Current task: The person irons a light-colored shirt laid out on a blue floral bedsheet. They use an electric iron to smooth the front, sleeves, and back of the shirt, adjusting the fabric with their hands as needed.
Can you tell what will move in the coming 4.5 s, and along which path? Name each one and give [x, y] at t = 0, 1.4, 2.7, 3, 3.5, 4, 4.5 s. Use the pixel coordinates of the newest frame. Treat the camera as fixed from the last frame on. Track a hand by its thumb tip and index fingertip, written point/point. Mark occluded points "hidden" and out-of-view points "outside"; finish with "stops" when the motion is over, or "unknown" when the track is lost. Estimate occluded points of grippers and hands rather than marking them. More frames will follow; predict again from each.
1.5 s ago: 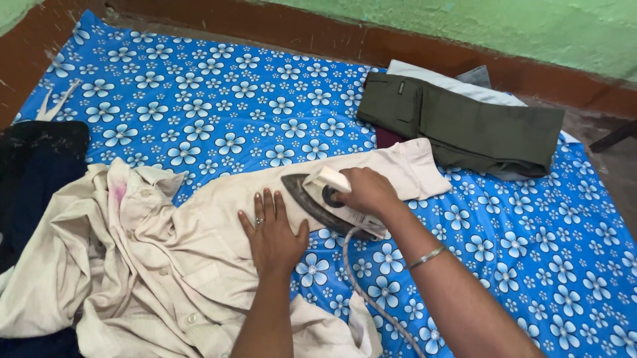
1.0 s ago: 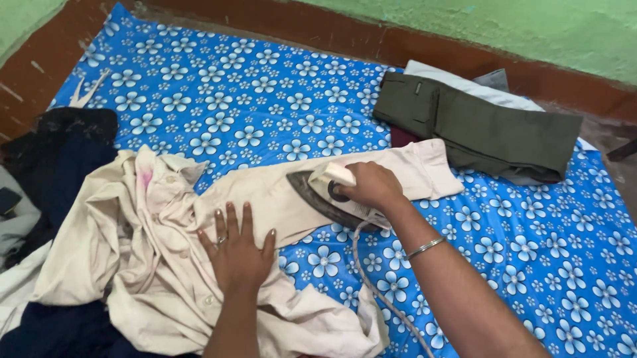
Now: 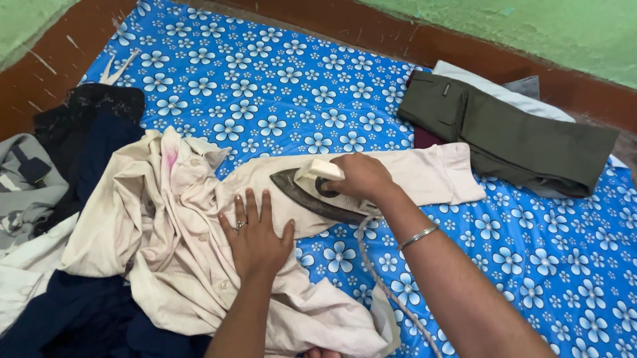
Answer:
white electric iron: [323, 193] [296, 193] [298, 191] [298, 183] [303, 184] [359, 190] [406, 188]
left hand: [291, 222]/[265, 189] [281, 217]/[246, 189] stops
right hand: [328, 191]/[333, 174] [289, 184]/[304, 171] [292, 176]/[315, 169] [290, 162]/[313, 160] [295, 161]/[318, 160] [354, 167]/[377, 168] [407, 165]/[428, 172]

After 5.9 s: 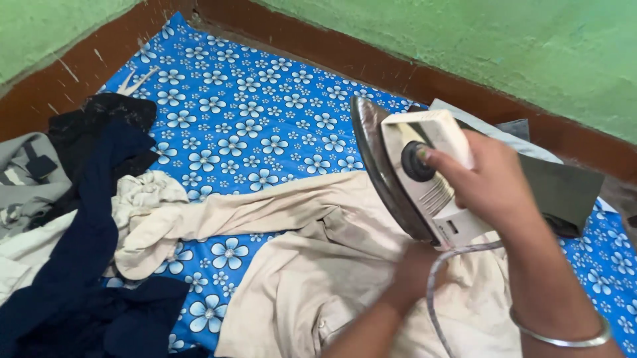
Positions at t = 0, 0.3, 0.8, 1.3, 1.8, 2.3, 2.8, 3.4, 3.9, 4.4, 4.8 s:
white electric iron: [418, 174] [384, 199] [383, 232] [388, 249] [371, 255] [370, 255] [374, 254] [380, 249] [369, 257] [366, 229] [362, 251]
cream shirt with pink stains: [353, 273] [400, 288] [402, 296] [415, 294] [407, 286] [405, 286] [405, 285] [400, 278] stops
left hand: [444, 264]/[440, 263] [396, 298]/[388, 289] [238, 246]/[230, 194] [167, 135]/[150, 107] [192, 177]/[162, 172] [160, 120]/[136, 112] [193, 166]/[156, 150] [175, 140]/[163, 133] [117, 156]/[98, 135] [194, 194]/[177, 177] [304, 188]/[309, 178]
right hand: [426, 155]/[436, 155] [382, 179]/[400, 178] [384, 216]/[398, 215] [389, 233]/[402, 232] [371, 239]/[387, 239] [371, 239]/[387, 239] [380, 245]/[392, 243] [391, 244]/[394, 239] [375, 243]/[387, 244] [367, 212]/[382, 215] [371, 240]/[380, 233]

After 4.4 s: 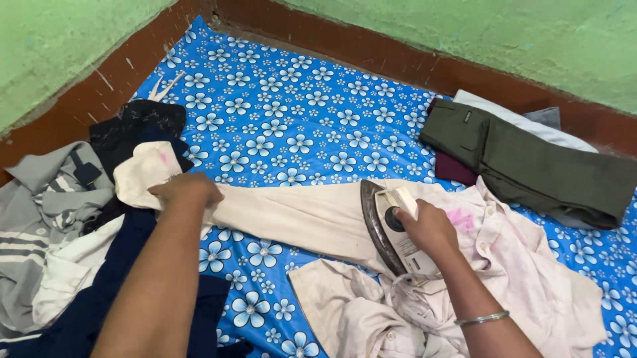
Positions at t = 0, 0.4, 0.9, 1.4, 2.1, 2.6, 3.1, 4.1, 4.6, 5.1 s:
white electric iron: [395, 229] [394, 252] [397, 257] [386, 243] [368, 243] [366, 227] [357, 226] [327, 222] [320, 226] [318, 222]
cream shirt with pink stains: [436, 283] [433, 280] [439, 284] [437, 286] [433, 281] [433, 281] [433, 281] [433, 281] [418, 257] [419, 262]
left hand: [220, 197]/[202, 180] [328, 187]/[333, 176] [237, 164]/[205, 147] [118, 179]/[107, 172] [300, 244]/[272, 213] [299, 245]/[266, 215] [298, 245]/[263, 216] [296, 240]/[259, 215] [158, 175]/[101, 167] [98, 205]/[94, 200]
right hand: [397, 211]/[412, 213] [403, 241]/[411, 233] [403, 243]/[417, 233] [393, 234]/[409, 217] [374, 235]/[382, 218] [364, 213]/[380, 204] [355, 215]/[366, 204] [325, 212]/[335, 192] [322, 222]/[329, 196] [315, 214]/[326, 199]

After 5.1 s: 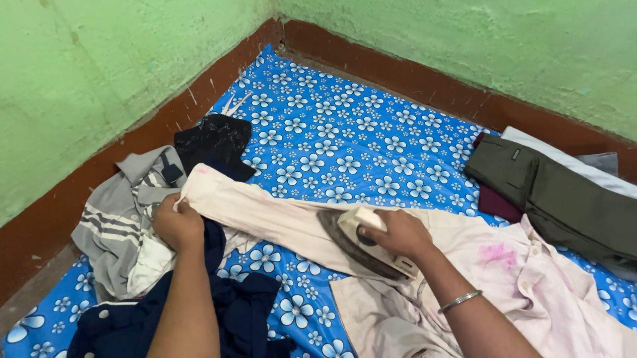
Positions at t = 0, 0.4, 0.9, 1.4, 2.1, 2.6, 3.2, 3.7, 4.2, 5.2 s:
white electric iron: [364, 242] [361, 246] [356, 247] [397, 246] [449, 269] [533, 254] [478, 266] [419, 256] [398, 247] [375, 225]
cream shirt with pink stains: [458, 296] [466, 302] [466, 302] [466, 302] [466, 302] [485, 316] [523, 329] [514, 317] stops
left hand: [182, 202]/[180, 197] [190, 208]/[168, 187] [271, 222]/[251, 192] [273, 222]/[251, 192] [341, 225]/[344, 197] [462, 253]/[464, 241] [381, 238]/[370, 221] [360, 245]/[348, 217] [350, 244]/[337, 213] [350, 245]/[335, 213]
right hand: [363, 235]/[373, 222] [360, 241]/[367, 223] [359, 244]/[367, 225] [397, 234]/[411, 229] [453, 255]/[466, 254] [552, 251]/[557, 248] [491, 261]/[497, 251] [422, 248]/[433, 241] [399, 238]/[411, 221] [374, 213]/[387, 205]

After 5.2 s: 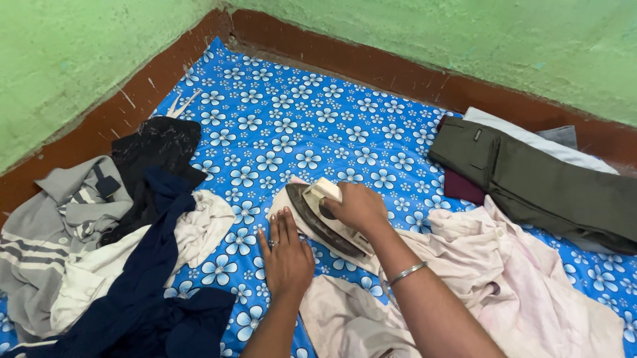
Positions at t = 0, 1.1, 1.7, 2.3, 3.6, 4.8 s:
white electric iron: [327, 218] [323, 214] [352, 234] [471, 276] [547, 305] outside
cream shirt with pink stains: [468, 293] [468, 293] [468, 293] [468, 293] [328, 237] [376, 284]
left hand: [304, 241]/[284, 209] [304, 241]/[283, 209] [307, 240]/[287, 208] [324, 235]/[306, 202] [276, 210]/[254, 190] [368, 227]/[377, 196]
right hand: [324, 205]/[339, 195] [320, 199]/[339, 196] [345, 220]/[364, 217] [464, 263]/[462, 263] [540, 328]/[553, 304] [427, 267]/[461, 225]

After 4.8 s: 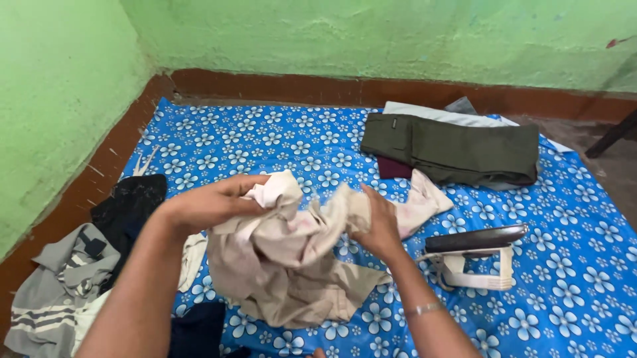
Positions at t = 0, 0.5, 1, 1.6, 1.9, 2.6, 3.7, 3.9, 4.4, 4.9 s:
white electric iron: [478, 257] [478, 257] [478, 257] [478, 257] [478, 257] [425, 211] [253, 219] [245, 227] [250, 230] [256, 212]
cream shirt with pink stains: [294, 254] [279, 192] [272, 74] [290, 170] [291, 189] [291, 197] [287, 195] stops
left hand: [264, 208]/[275, 186] [147, 96]/[157, 92] [96, 68]/[97, 52] [288, 263]/[294, 226] [306, 293]/[313, 275] [314, 290]/[314, 259] [265, 269]/[238, 251] [262, 271]/[233, 252] [263, 276]/[231, 252] [267, 283]/[230, 251]
right hand: [350, 234]/[364, 193] [384, 134]/[387, 126] [451, 40]/[453, 47] [347, 259]/[336, 227] [366, 279]/[350, 265] [439, 223]/[449, 218] [278, 220]/[287, 206] [268, 227]/[279, 213] [271, 238]/[278, 222] [276, 212]/[288, 199]

